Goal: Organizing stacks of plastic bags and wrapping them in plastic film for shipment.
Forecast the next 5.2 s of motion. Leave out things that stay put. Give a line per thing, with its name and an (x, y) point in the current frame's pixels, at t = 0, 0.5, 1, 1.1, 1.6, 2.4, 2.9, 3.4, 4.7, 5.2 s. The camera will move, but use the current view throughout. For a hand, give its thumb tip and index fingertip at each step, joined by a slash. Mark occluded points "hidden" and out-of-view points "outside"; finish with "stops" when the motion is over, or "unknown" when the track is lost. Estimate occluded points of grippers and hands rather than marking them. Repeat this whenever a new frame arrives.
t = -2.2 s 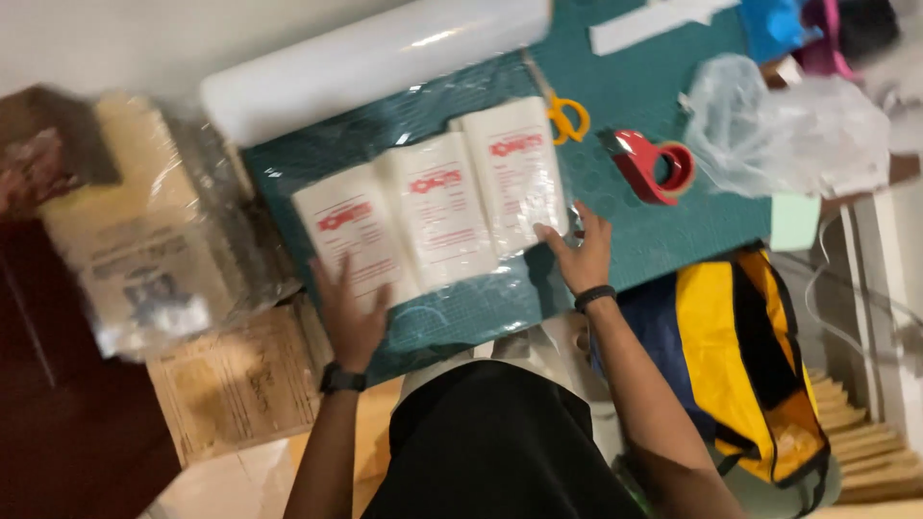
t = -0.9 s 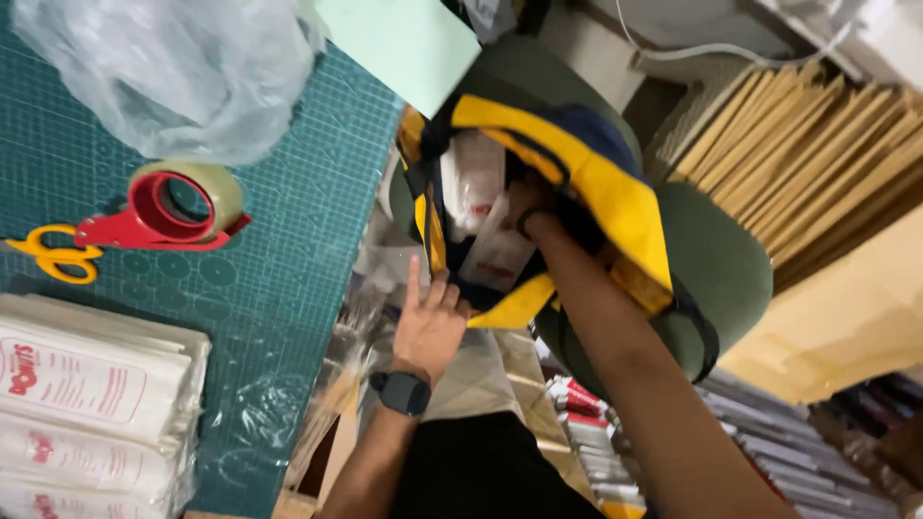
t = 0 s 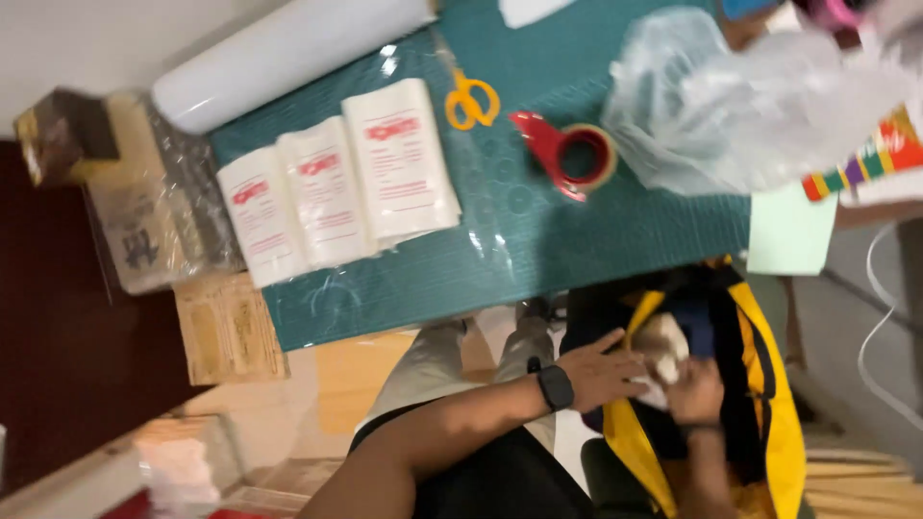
wrapped pack of white donut bags: (658, 346) (613, 404) (269, 245) (252, 233) (265, 207) (284, 204) stops
wrapped pack of white donut bags: (666, 360) (620, 434) (258, 294) (256, 243) (337, 177) (351, 184) stops
yellow and navy duffel bag: (692, 389) (582, 421) (537, 354) stops
left hand: (618, 394)/(647, 389) (436, 437)/(453, 336) (224, 245)/(237, 233) (205, 228)/(228, 226) (245, 206)/(207, 182) (187, 210)/(206, 204) (385, 281)/(399, 282) (274, 243)/(309, 256) (263, 316)/(282, 290) (253, 321)/(271, 294)
right hand: (656, 373)/(678, 369) (569, 485)/(571, 448) (265, 338)/(252, 306) (265, 295)/(257, 278) (339, 219)/(352, 202) (341, 139)/(367, 99) (305, 111)/(327, 90) (242, 120)/(300, 111) (324, 268)/(313, 256) (346, 312)/(337, 305)

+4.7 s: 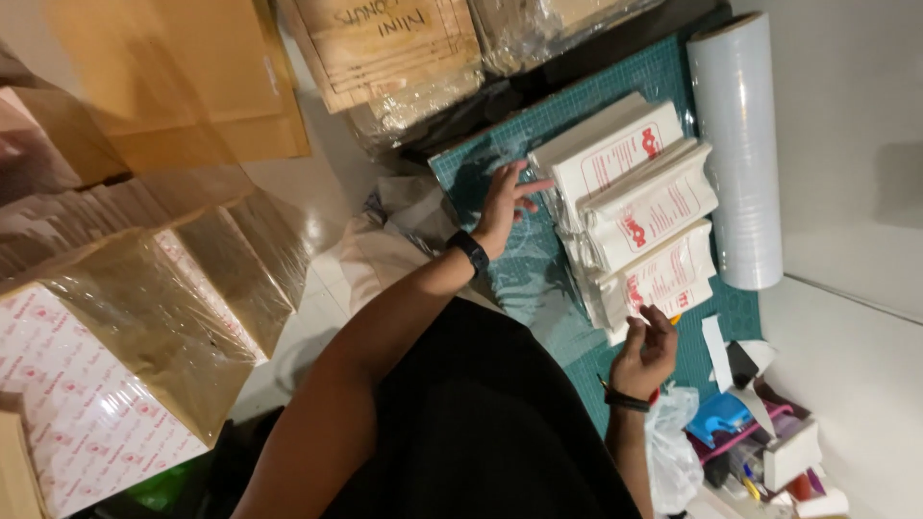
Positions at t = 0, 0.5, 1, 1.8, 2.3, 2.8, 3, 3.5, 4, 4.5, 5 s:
wrapped pack of white donut bags: (650, 212) (650, 212) (650, 212) (650, 212) (650, 212) (655, 202) (652, 202) (674, 208) stops
wrapped pack of white donut bags: (660, 274) (660, 274) (660, 274) (660, 274) (660, 274) (679, 258) (680, 260) (680, 307) stops
left hand: (513, 167)/(524, 165) (516, 167)/(529, 163) (519, 170)/(532, 165) (541, 231)/(543, 227) (577, 252)/(559, 232) (574, 251)/(561, 233) (569, 249)/(558, 230) (569, 245)/(571, 236) (569, 273)/(567, 267) (564, 272)/(563, 267) (571, 273)/(573, 254)
right hand: (642, 319)/(654, 310) (575, 315)/(578, 302) (545, 311)/(546, 298) (550, 339)/(550, 323) (574, 291)/(632, 262) (589, 264)/(626, 229) (601, 258)/(623, 227) (686, 274)/(689, 246) stops

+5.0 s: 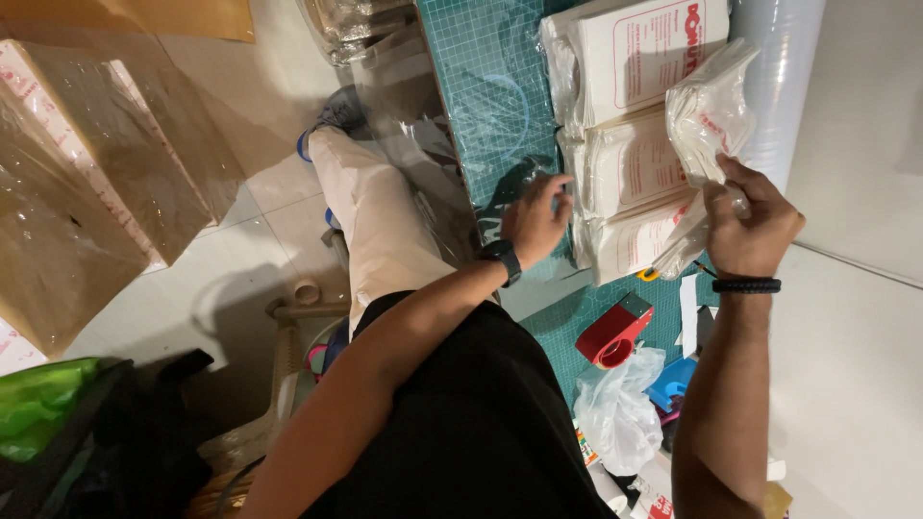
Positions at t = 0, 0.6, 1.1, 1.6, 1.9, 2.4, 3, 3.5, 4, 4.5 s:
wrapped pack of white donut bags: (710, 112) (706, 109) (704, 109) (701, 108) (701, 107) (700, 105) (706, 102) (773, 101) (674, 46) (621, 27)
wrapped pack of white donut bags: (685, 242) (681, 239) (678, 239) (677, 241) (678, 240) (675, 239) (676, 238) (759, 243) (876, 18) (680, 23)
wrapped pack of white donut bags: (632, 164) (645, 168) (636, 166) (635, 169) (635, 166) (631, 161) (601, 136) stops
left hand: (564, 198)/(570, 175) (621, 225)/(606, 182) (584, 222)/(588, 210) (597, 213)/(595, 182) (598, 214)/(595, 177) (599, 188)/(595, 159) (683, 139)/(666, 119) (706, 159)/(715, 108) (606, 65)/(605, 16) (602, 68)/(585, 17)
right hand: (717, 187)/(723, 158) (709, 185)/(716, 158) (713, 185)/(716, 157) (709, 183)/(714, 158) (713, 183)/(715, 159) (710, 183)/(713, 157) (708, 188)/(716, 163) (831, 264)/(866, 266) (792, 121)/(794, 66) (680, 65)/(692, 39)

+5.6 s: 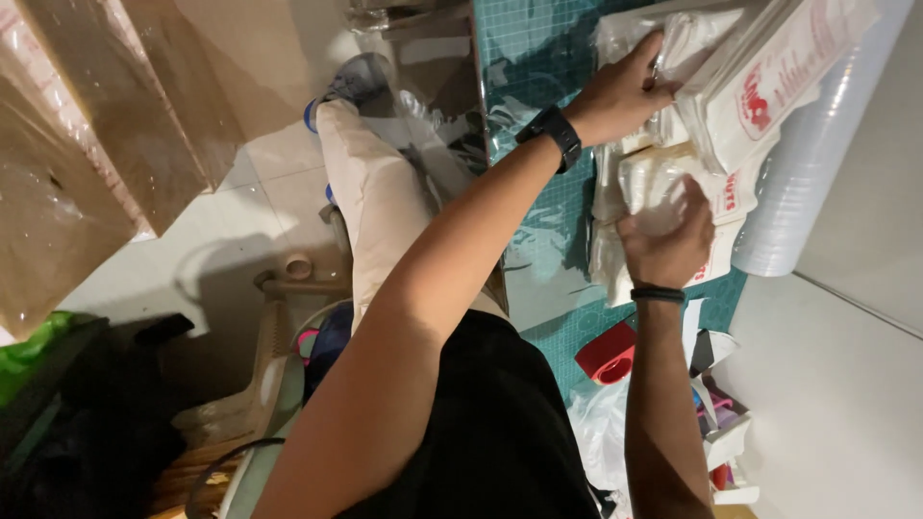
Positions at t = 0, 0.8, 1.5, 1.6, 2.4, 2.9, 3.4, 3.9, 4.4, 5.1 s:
wrapped pack of white donut bags: (695, 43) (696, 43) (688, 45) (689, 46) (673, 59) (713, 76) (738, 69) (752, 132) (721, 140) (727, 132)
wrapped pack of white donut bags: (772, 79) (774, 70) (774, 78) (775, 80) (770, 57) (841, 209) (679, 318) (700, 318) (715, 232) (713, 222)
left hand: (675, 89)/(666, 27) (678, 86)/(663, 27) (673, 91)/(665, 30) (677, 89)/(661, 28) (654, 95)/(644, 46) (647, 104)/(640, 54) (686, 88)/(663, 42) (713, 146)/(681, 101) (656, 139)/(625, 132) (701, 141)/(743, 101)
right hand: (625, 207)/(690, 181) (617, 208)/(662, 186) (677, 232)/(703, 217) (698, 243)/(702, 249) (743, 140)/(717, 152) (794, 301)/(774, 287) (679, 338)/(674, 321) (708, 334)/(687, 318) (708, 245)/(688, 248) (709, 258)/(749, 264)

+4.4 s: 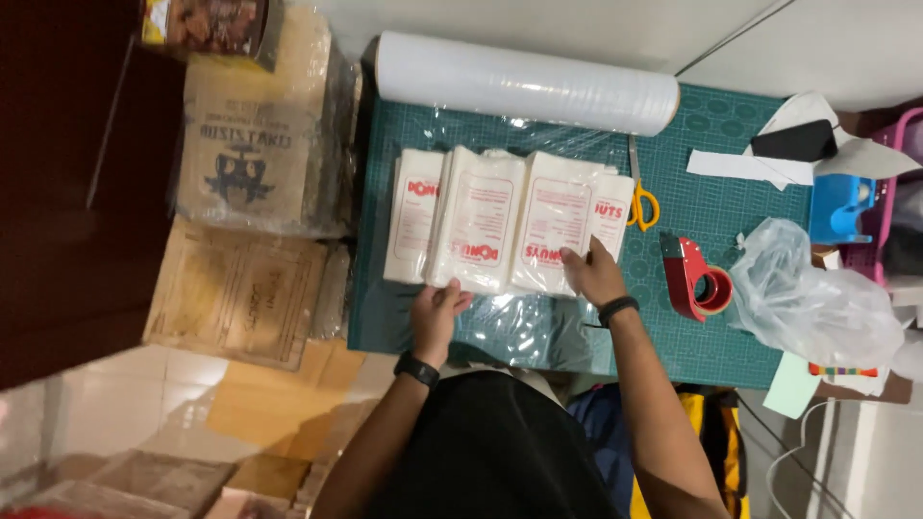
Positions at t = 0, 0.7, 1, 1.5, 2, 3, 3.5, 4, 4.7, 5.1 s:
left hand: (453, 281)/(452, 282) (447, 286)/(429, 259) (503, 241)/(508, 205) (496, 242)/(504, 204) (496, 240)/(503, 203) (410, 317)/(401, 305) (403, 299)/(374, 289) (401, 287)/(365, 284) (431, 294)/(400, 283) (500, 306)/(476, 284)
right hand: (558, 245)/(572, 235) (567, 251)/(589, 217) (506, 230)/(517, 193) (500, 231)/(512, 195) (500, 229)/(512, 193) (502, 230)/(516, 192) (485, 234)/(509, 196) (488, 232)/(507, 187) (491, 218)/(505, 183) (491, 217)/(508, 181)

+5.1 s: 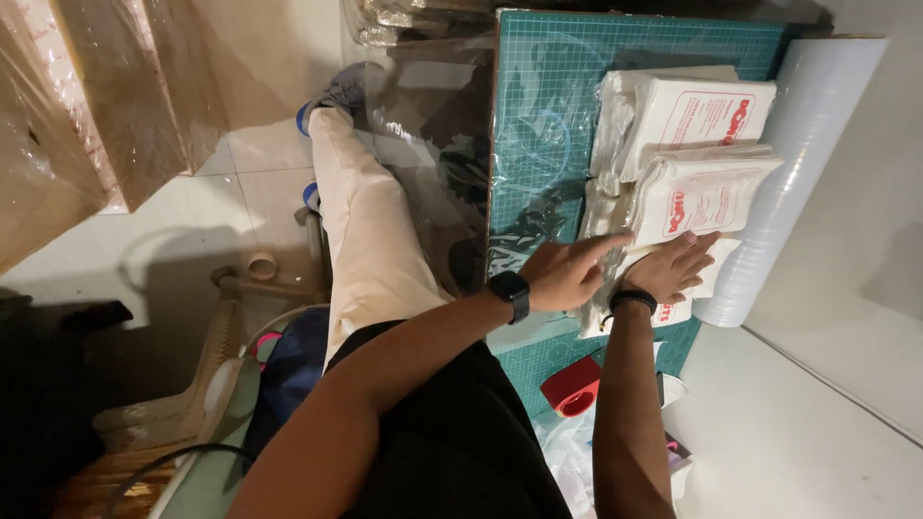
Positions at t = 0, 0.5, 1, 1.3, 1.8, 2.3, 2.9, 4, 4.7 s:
wrapped pack of white donut bags: (702, 195) (697, 201) (714, 182) (721, 96) (699, 83) stops
wrapped pack of white donut bags: (684, 271) (667, 283) (752, 320) (745, 175) (715, 152) stops
wrapped pack of white donut bags: (619, 312) (619, 312) (619, 312) (619, 312) (619, 312) (647, 296) (638, 291) (613, 306) (682, 312)
left hand: (595, 264)/(631, 235) (658, 233)/(624, 210) (690, 197)/(681, 189) (665, 145)/(649, 133) (582, 224)/(593, 198) (557, 275)/(571, 254) (568, 284)/(582, 238) (595, 324)/(590, 304) (561, 144)/(563, 158)
right hand: (697, 232)/(718, 236) (673, 269)/(679, 311) (777, 331)/(776, 305) (775, 191)/(742, 163) (669, 260)/(700, 255) (581, 288)/(652, 274) (599, 303)/(663, 276) (672, 268)/(668, 275) (718, 223)/(721, 236)

